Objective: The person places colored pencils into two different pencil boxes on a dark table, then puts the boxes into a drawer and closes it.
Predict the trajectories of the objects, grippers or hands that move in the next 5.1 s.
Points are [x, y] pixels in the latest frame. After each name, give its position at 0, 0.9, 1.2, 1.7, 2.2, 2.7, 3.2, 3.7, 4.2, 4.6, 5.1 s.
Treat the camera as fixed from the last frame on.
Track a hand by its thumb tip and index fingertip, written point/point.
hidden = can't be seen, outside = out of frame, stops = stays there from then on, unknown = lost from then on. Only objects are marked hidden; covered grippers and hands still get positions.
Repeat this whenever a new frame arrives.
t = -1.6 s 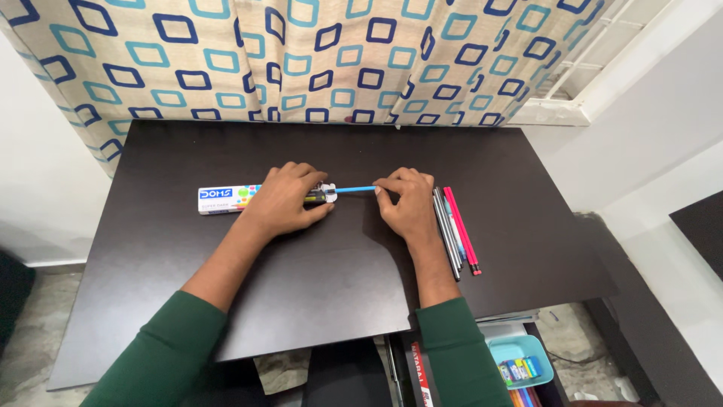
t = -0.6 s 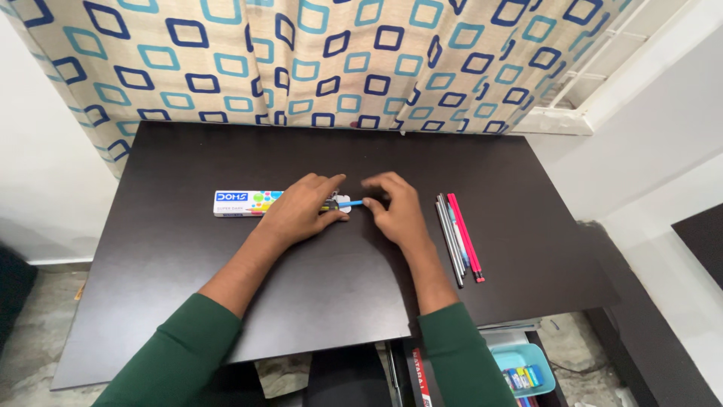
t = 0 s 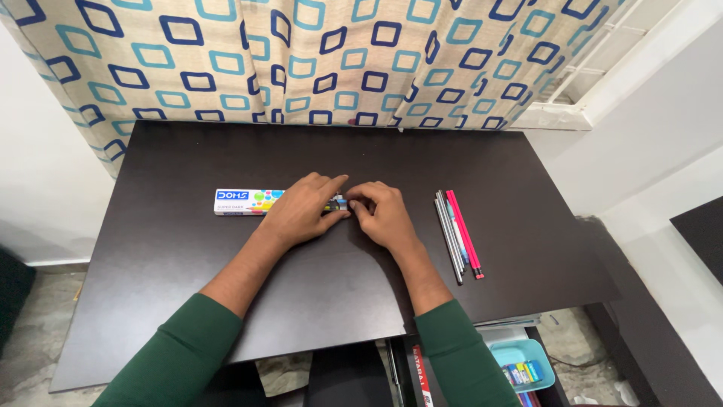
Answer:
pink pencil: [467, 233] [467, 233] [467, 233] [490, 231] [501, 221] [477, 164] [375, 178] [357, 183] [384, 188] [382, 188] [370, 194]
left hand: [345, 215]/[344, 176] [368, 216]/[362, 173] [425, 225]/[431, 197] [464, 252]/[467, 225] [482, 237]/[476, 209] [426, 187]/[426, 174] [339, 182]/[344, 174] [332, 201]/[326, 170] [341, 218]/[336, 192] stops
right hand: [353, 204]/[347, 196] [457, 212]/[465, 210] [465, 224]/[480, 228] [464, 221]/[480, 230] [478, 207]/[479, 218] [445, 160]/[439, 166] [381, 182]/[375, 167] [384, 180]/[374, 175] [408, 184]/[397, 178] [408, 187]/[396, 182] [400, 188]/[388, 184]

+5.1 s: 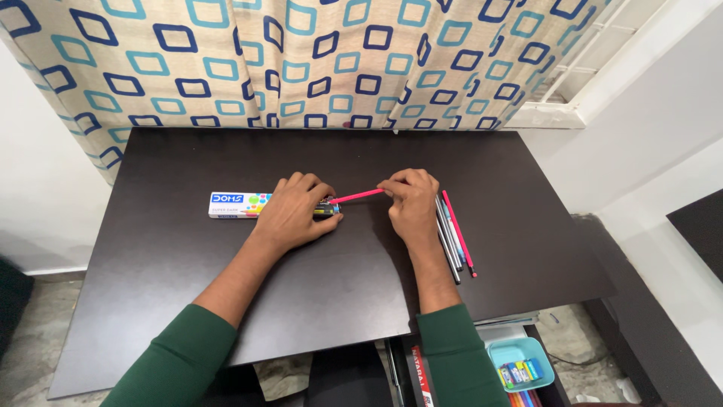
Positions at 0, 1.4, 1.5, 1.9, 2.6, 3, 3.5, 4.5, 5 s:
pink pencil: [361, 196] [340, 205] [339, 205] [338, 208] [334, 209] hidden hidden hidden hidden
left hand: [338, 218]/[330, 196] [342, 218]/[335, 198] [342, 218]/[335, 198] [343, 219]/[329, 186] [333, 223]/[324, 188] [323, 222]/[321, 197] [249, 213]/[233, 168] [268, 228]/[251, 189] [270, 224]/[258, 197]
right hand: [394, 189]/[382, 185] [367, 197]/[359, 188] [364, 197]/[356, 187] [353, 199]/[345, 194] [339, 215]/[341, 204] [338, 216]/[337, 206] [337, 217]/[333, 206] [289, 225]/[293, 205] [289, 226]/[291, 212]

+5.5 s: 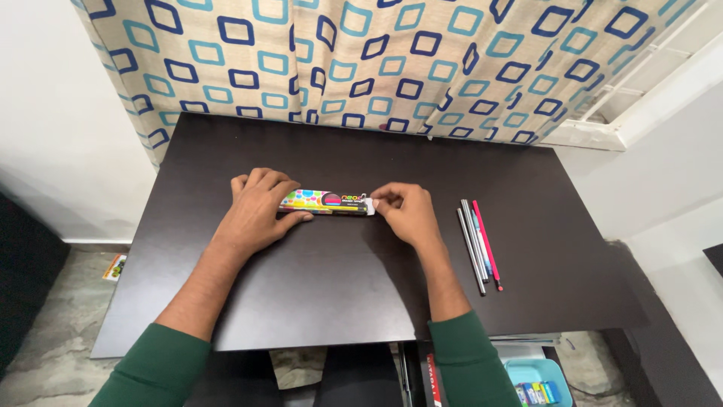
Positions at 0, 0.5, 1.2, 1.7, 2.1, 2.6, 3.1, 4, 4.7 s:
pink pencil: [487, 244] [487, 244] [487, 244] [487, 244] [487, 244] [487, 244] [487, 244] [501, 250] [533, 231]
left hand: [310, 219]/[298, 189] [309, 212]/[298, 188] [304, 206]/[297, 189] [299, 199]/[298, 190] [299, 196]/[296, 189] [311, 215]/[301, 190] [320, 215]/[307, 181] [483, 225]/[478, 204] [528, 222]/[510, 204]
right hand: [375, 202]/[375, 195] [370, 208]/[373, 200] [371, 203]/[375, 200] [371, 214]/[367, 191] [358, 204]/[362, 190] [373, 214]/[362, 189] [388, 215]/[380, 189] [491, 209]/[507, 210] [547, 183]/[555, 191]

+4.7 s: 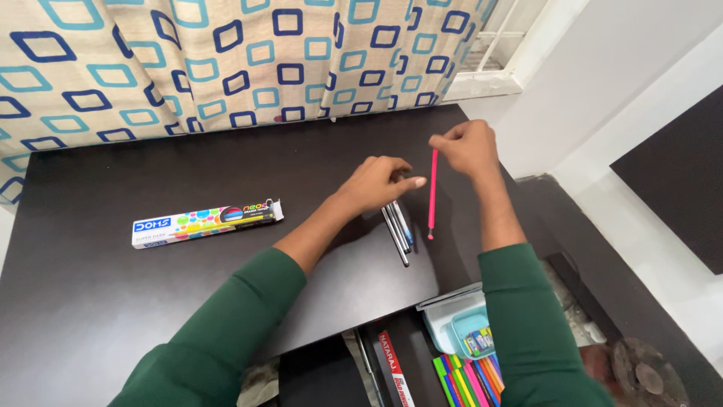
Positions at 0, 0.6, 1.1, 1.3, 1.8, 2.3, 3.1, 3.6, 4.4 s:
DOMS pencil box: [206, 224] [206, 224] [206, 224] [205, 225] [201, 216] [195, 216] stops
pink pencil: [433, 190] [359, 150] [271, 186] [257, 184] [276, 181] [285, 182] [295, 195] [270, 204] [269, 205]
left hand: [421, 183]/[406, 169] [349, 159]/[351, 153] [268, 194]/[268, 180] [247, 207]/[198, 141] [240, 227]/[227, 196] [248, 221]/[236, 196] [254, 220]/[254, 197] [257, 217]/[254, 197] [258, 218]/[250, 191]
right hand: [434, 140]/[446, 145] [393, 135]/[411, 114] [299, 183]/[284, 177] [295, 183]/[281, 178] [308, 181]/[300, 179] [316, 183]/[307, 179] [330, 188]/[318, 183] [305, 198]/[291, 195] [296, 198]/[286, 187]

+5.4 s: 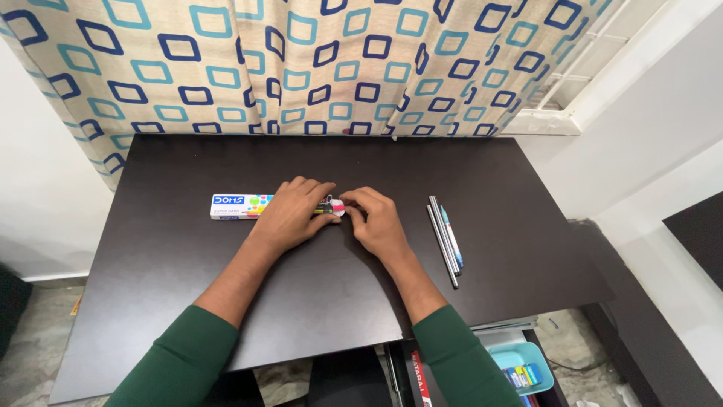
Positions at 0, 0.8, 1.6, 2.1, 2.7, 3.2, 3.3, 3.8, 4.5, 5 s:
silver and black striped pencil: [442, 246] [442, 246] [442, 246] [442, 246] [442, 246] [452, 237] [451, 238] [447, 248] [397, 169] [341, 171]
left hand: [339, 221]/[332, 186] [337, 221]/[332, 183] [341, 224]/[333, 182] [382, 228]/[389, 200] [434, 238]/[449, 224] [431, 241]/[443, 234] [431, 241]/[441, 233] [430, 244]/[435, 236] [389, 184]/[387, 177] [331, 162]/[330, 152]
right hand: [348, 207]/[342, 196] [346, 208]/[344, 196] [356, 205]/[355, 192] [413, 207]/[416, 197] [458, 237]/[461, 231] [447, 250]/[451, 241] [446, 252]/[451, 241] [439, 252]/[444, 248] [419, 200]/[428, 180] [373, 189]/[374, 182]

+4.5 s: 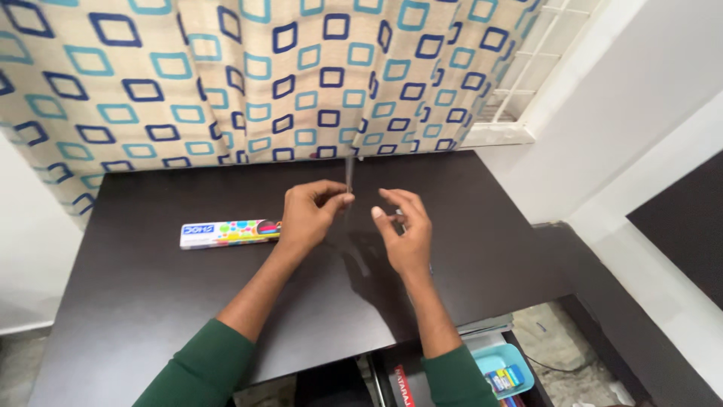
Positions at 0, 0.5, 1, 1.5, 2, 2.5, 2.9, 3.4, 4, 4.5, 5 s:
silver and black striped pencil: [349, 184] [301, 190] [309, 199] [340, 219] [332, 223] [314, 225] [308, 224] hidden hidden hidden hidden
left hand: [348, 199]/[347, 193] [292, 184]/[291, 175] [274, 188]/[276, 187] [306, 246]/[293, 219] [310, 239]/[300, 221] [310, 241]/[302, 219] [309, 241]/[302, 217] [305, 242]/[298, 218] [303, 241]/[298, 214] [307, 242]/[300, 213] [327, 235]/[324, 204]
right hand: [375, 211]/[381, 192] [333, 205]/[333, 198] [341, 204]/[338, 197] [377, 215]/[370, 213] [371, 219]/[363, 218] [340, 223]/[338, 214] [324, 221]/[317, 208] [310, 224]/[302, 207] [317, 230]/[303, 226] [322, 230]/[306, 224] [359, 226]/[355, 214]

